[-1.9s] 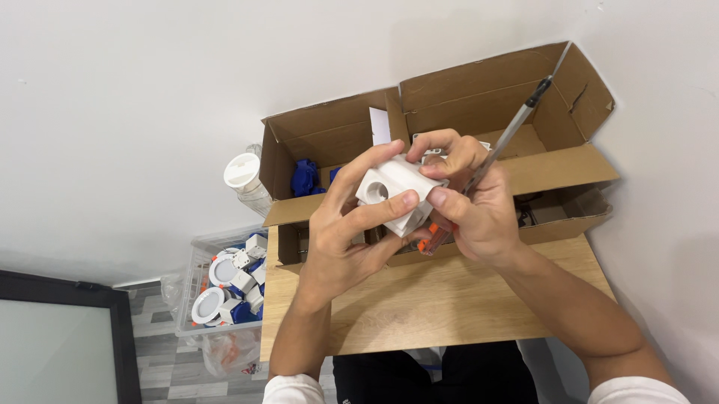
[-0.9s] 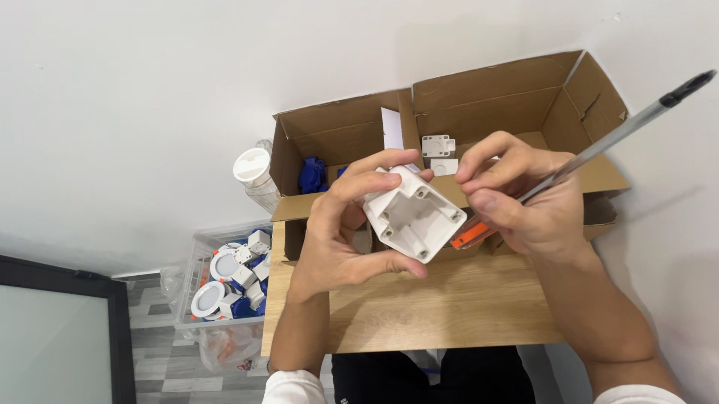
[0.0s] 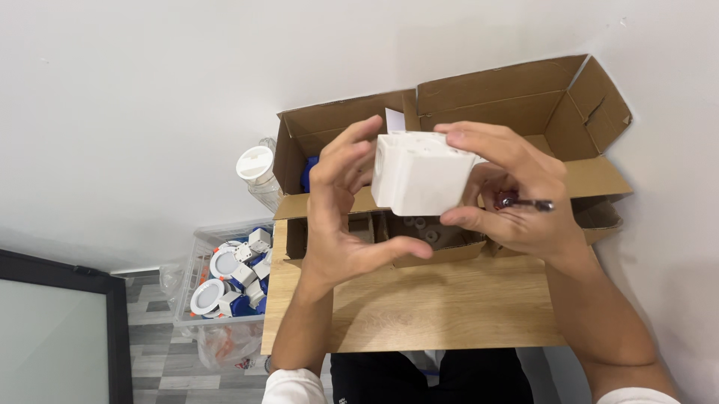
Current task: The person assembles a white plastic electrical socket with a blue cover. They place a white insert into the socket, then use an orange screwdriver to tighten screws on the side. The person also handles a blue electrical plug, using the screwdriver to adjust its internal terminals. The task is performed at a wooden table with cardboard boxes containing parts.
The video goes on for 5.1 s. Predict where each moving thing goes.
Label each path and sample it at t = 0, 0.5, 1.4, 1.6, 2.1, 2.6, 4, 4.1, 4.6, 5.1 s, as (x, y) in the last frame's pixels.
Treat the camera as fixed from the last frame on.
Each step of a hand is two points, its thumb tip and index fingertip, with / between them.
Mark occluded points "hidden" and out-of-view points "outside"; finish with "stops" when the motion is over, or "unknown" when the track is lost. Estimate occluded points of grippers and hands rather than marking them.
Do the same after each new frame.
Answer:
white plastic socket housing: (421, 173) (404, 173) (475, 119) (484, 135) (481, 168) stops
orange-handled screwdriver: (517, 203) (522, 225) (498, 140) (495, 122) (525, 113) (501, 202) (489, 301) (491, 303) (484, 308) (484, 308)
white socket with blue cover: hidden hidden hidden hidden hidden hidden (220, 298) (213, 306) (333, 352) (377, 365)
small white round insert: hidden hidden hidden hidden hidden hidden hidden hidden (325, 344) (368, 356)
left hand: (430, 257)/(368, 147) (413, 204)/(379, 153) (387, 184)/(362, 145) (385, 186)/(364, 152) (394, 208)/(374, 182) (223, 246)/(207, 238) (236, 302)/(207, 293) (229, 305)/(202, 295) (362, 371)/(319, 328) (389, 386)/(372, 343)
right hand: (442, 219)/(455, 142) (437, 208)/(470, 151) (473, 155)/(476, 96) (480, 154)/(482, 109) (513, 125)/(498, 114) (514, 223)/(499, 212) (464, 298)/(459, 292) (462, 302)/(460, 294) (397, 381)/(393, 333) (388, 374)/(384, 338)

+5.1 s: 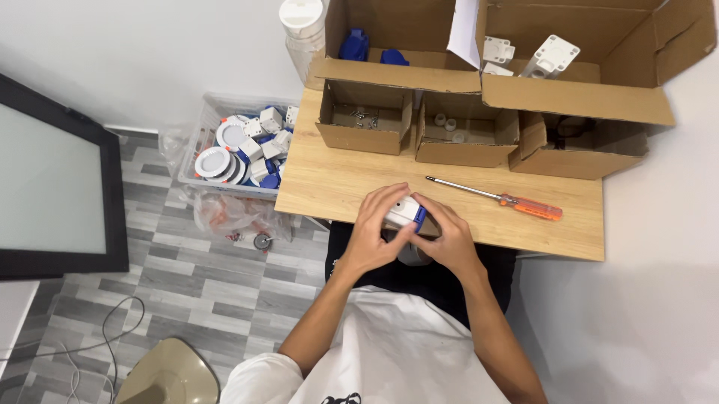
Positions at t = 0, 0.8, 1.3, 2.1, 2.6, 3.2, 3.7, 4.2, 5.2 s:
white socket with blue cover: (406, 213) (406, 204) (411, 200) (412, 200) (415, 199) (416, 199) (415, 202) (416, 204) (410, 206)
small white round insert: (399, 204) (398, 201) (403, 193) (404, 193) (407, 192) (407, 191) (396, 186) (430, 148) hidden
left hand: (418, 225)/(411, 190) (408, 203)/(402, 188) (412, 202)/(404, 193) (412, 200)/(402, 194) (415, 199)/(400, 197) (413, 199)/(415, 184) (405, 193)/(401, 181) (435, 157)/(424, 151) (330, 149)/(306, 119)
right hand: (407, 228)/(414, 196) (405, 223)/(416, 192) (408, 219)/(417, 187) (411, 216)/(420, 186) (413, 216)/(423, 185) (413, 216)/(420, 186) (413, 215)/(421, 185) (418, 213)/(423, 182) (411, 220)/(418, 188)

